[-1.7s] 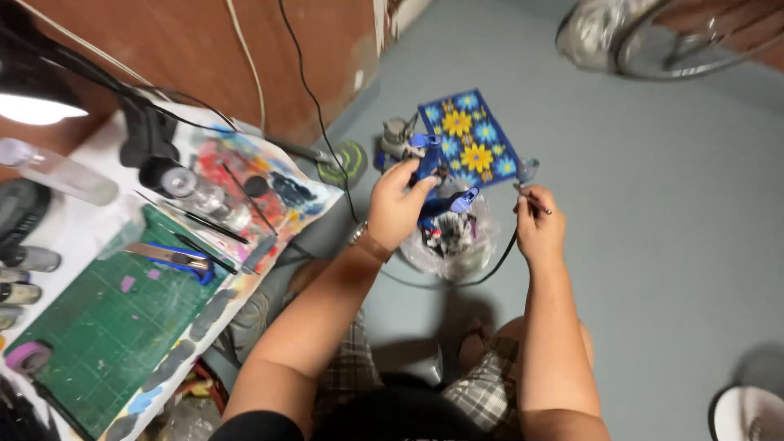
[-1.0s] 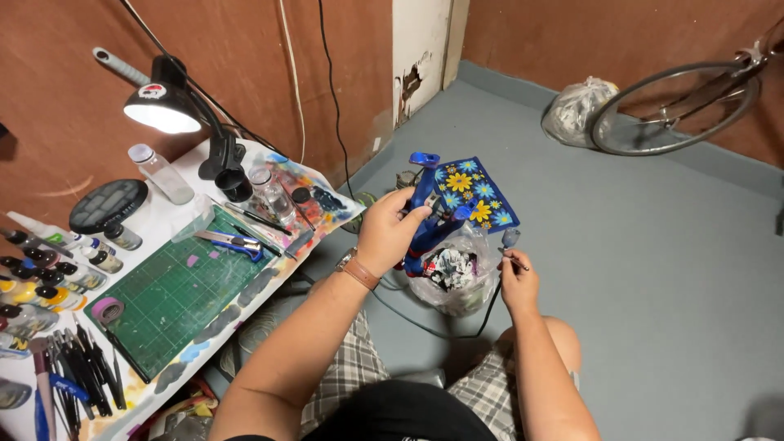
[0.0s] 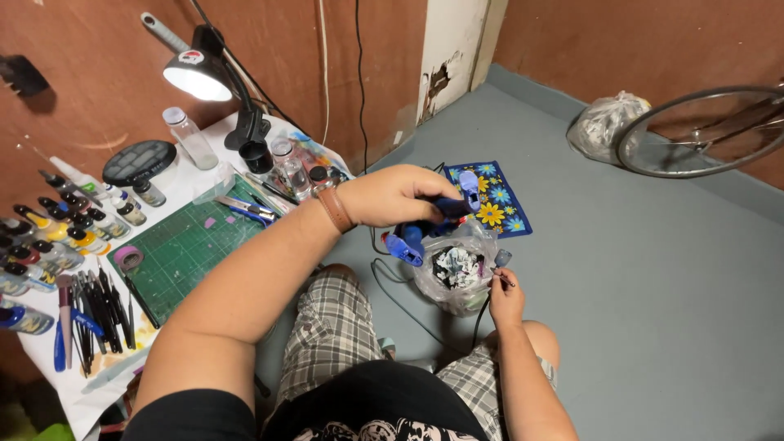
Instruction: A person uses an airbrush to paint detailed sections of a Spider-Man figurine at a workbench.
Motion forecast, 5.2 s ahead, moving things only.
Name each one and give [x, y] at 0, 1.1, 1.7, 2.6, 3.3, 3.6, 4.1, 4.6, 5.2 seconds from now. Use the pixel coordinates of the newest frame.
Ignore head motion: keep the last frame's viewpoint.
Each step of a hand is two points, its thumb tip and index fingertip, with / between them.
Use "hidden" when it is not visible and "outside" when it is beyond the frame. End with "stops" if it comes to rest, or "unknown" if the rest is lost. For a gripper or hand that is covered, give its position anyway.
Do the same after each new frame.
red and blue Spider-Man figurine: [426, 220] [417, 211] [420, 197] [445, 243] [432, 227] [427, 220] [425, 211] [421, 207] [447, 203]
airbrush with paint cup and hose: [501, 273] [499, 272] [501, 274] [501, 223] [495, 212] [493, 205] [485, 193] [481, 198] [501, 181]
left hand: [445, 218]/[464, 206] [447, 238]/[457, 230] [450, 235]/[441, 241] [461, 291]/[462, 292] [445, 274]/[447, 274] [436, 266]/[440, 267] [400, 254]/[397, 242] [421, 254]/[415, 247] [439, 264]/[441, 238]
right hand: [498, 276]/[496, 272] [495, 275]/[492, 272] [495, 278]/[493, 272] [475, 223]/[495, 219] [464, 210]/[485, 208] [463, 200]/[484, 199] [457, 192]/[482, 193] [454, 194]/[475, 196] [481, 176]/[495, 176]

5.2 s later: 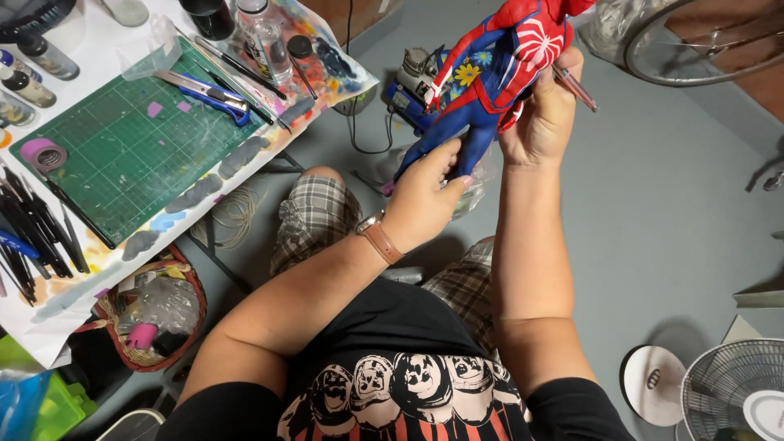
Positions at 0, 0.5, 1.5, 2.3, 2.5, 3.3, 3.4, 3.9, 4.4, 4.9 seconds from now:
red and blue Spider-Man figurine: [488, 100] [471, 98] [418, 81] [418, 114] [423, 121] [419, 130] [417, 129] [413, 127] [431, 143] [439, 155]
airbrush with paint cup and hose: [566, 76] [554, 73] [547, 131] [517, 200] [505, 209] [488, 206] stops
left hand: [467, 178]/[470, 146] [405, 164]/[414, 138] [415, 142]/[417, 125] [413, 161]/[420, 153] [415, 166]/[423, 158] [406, 174]/[418, 171] [406, 175]/[416, 172] [406, 170]/[418, 166] [419, 179]/[425, 171] [426, 190]/[427, 183]
right hand: [542, 67]/[557, 67] [520, 65]/[546, 62] [526, 131]/[539, 135] [511, 200]/[513, 201] [501, 206]/[499, 207] [486, 203]/[482, 204] stops

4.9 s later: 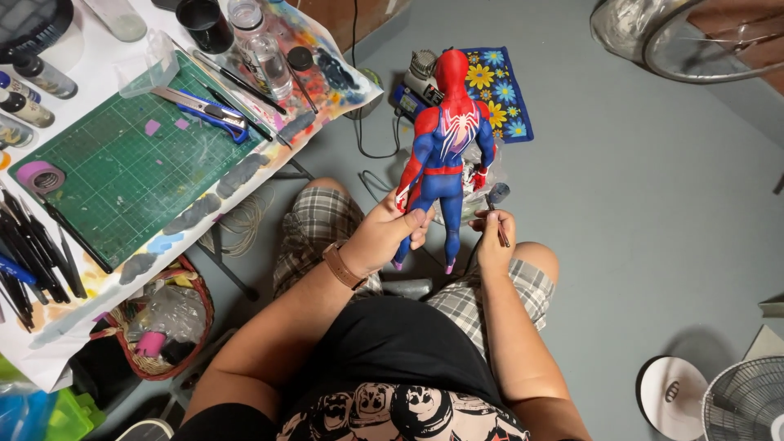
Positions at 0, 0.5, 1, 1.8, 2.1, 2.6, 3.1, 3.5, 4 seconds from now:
red and blue Spider-Man figurine: [443, 172] [441, 172] [438, 166] [456, 182] [459, 182] [452, 177] [444, 168] [451, 185] [445, 186]
airbrush with paint cup and hose: [496, 216] [497, 216] [505, 218] [545, 185] [537, 186] [542, 182] [560, 188] [558, 193] [535, 203]
left hand: [429, 209]/[431, 201] [427, 209]/[431, 197] [423, 207]/[433, 194] [436, 220]/[435, 210] [440, 222]/[443, 208] [437, 214]/[436, 208] [428, 208]/[440, 205] [432, 220]/[445, 211] [427, 220]/[439, 206]
right hand: [495, 213]/[491, 214] [496, 213]/[491, 214] [497, 214]/[499, 216] [500, 189]/[542, 179] [488, 188]/[530, 178] [487, 183]/[535, 175] [527, 190]/[557, 188] [525, 194]/[554, 191] [518, 202]/[533, 200]

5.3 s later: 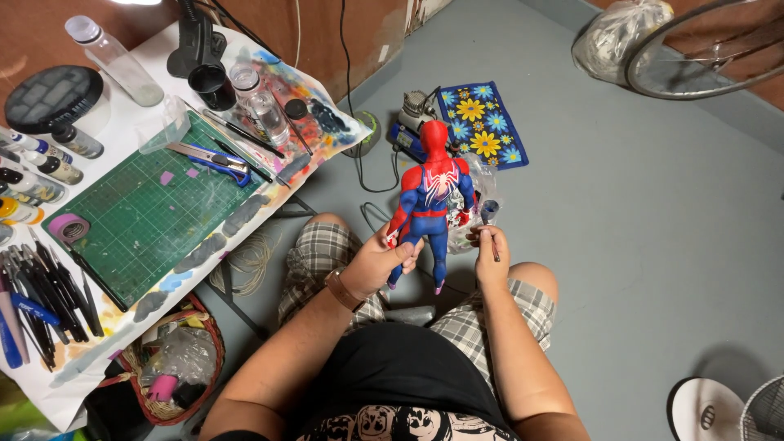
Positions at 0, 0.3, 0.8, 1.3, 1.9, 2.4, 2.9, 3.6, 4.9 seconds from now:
red and blue Spider-Man figurine: [429, 214] [429, 214] [416, 199] [415, 196] [415, 195] [415, 195] [416, 196] [413, 194] [394, 168]
left hand: [416, 243]/[417, 235] [416, 244]/[419, 234] [406, 233]/[420, 220] [404, 231]/[415, 226] [406, 231]/[415, 227] [405, 231]/[416, 225] [405, 233]/[419, 224] [404, 231]/[417, 224] [391, 210]/[404, 204]

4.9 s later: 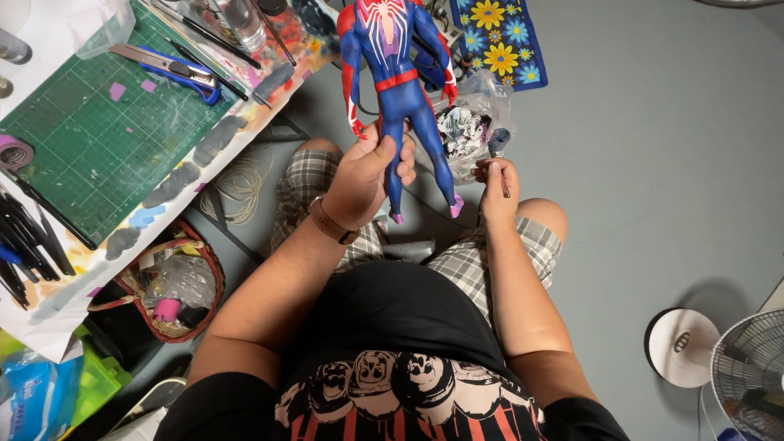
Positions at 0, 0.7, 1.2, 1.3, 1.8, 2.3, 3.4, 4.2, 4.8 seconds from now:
red and blue Spider-Man figurine: [398, 82] [400, 62] [385, 86] [346, 90] outside outside outside outside outside
airbrush with paint cup and hose: [500, 165] [499, 166] [507, 166] [502, 166] [502, 163] [491, 183] [504, 163] stops
left hand: [394, 137]/[410, 129] [400, 114]/[414, 111] [384, 138]/[389, 130] [348, 143]/[349, 128] outside outside outside [8, 57]/outside outside
right hand: [498, 162]/[489, 162] [497, 162]/[488, 163] [503, 163]/[495, 162] [503, 162]/[495, 162] [503, 159]/[493, 164] [479, 183]/[475, 171] [501, 166]/[497, 161] stops

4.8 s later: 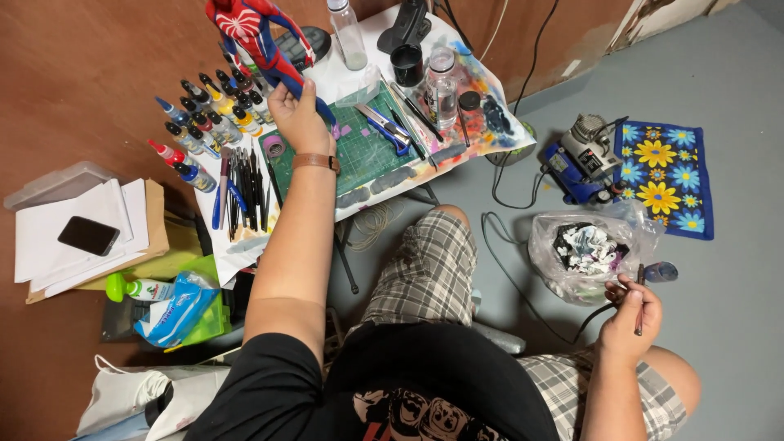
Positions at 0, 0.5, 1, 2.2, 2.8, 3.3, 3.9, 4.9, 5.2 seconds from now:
red and blue Spider-Man figurine: [270, 64] [273, 62] [241, 23] [216, 102] [277, 134] [198, 124] [206, 71] [305, 128] [312, 129]
left hand: [308, 83]/[288, 81] [310, 78]/[290, 79] [272, 76]/[253, 63] [220, 131]/[221, 133] [272, 188]/[263, 166] [233, 182]/[247, 163] [242, 135]/[242, 118] [300, 169]/[294, 160] [305, 164]/[310, 162]

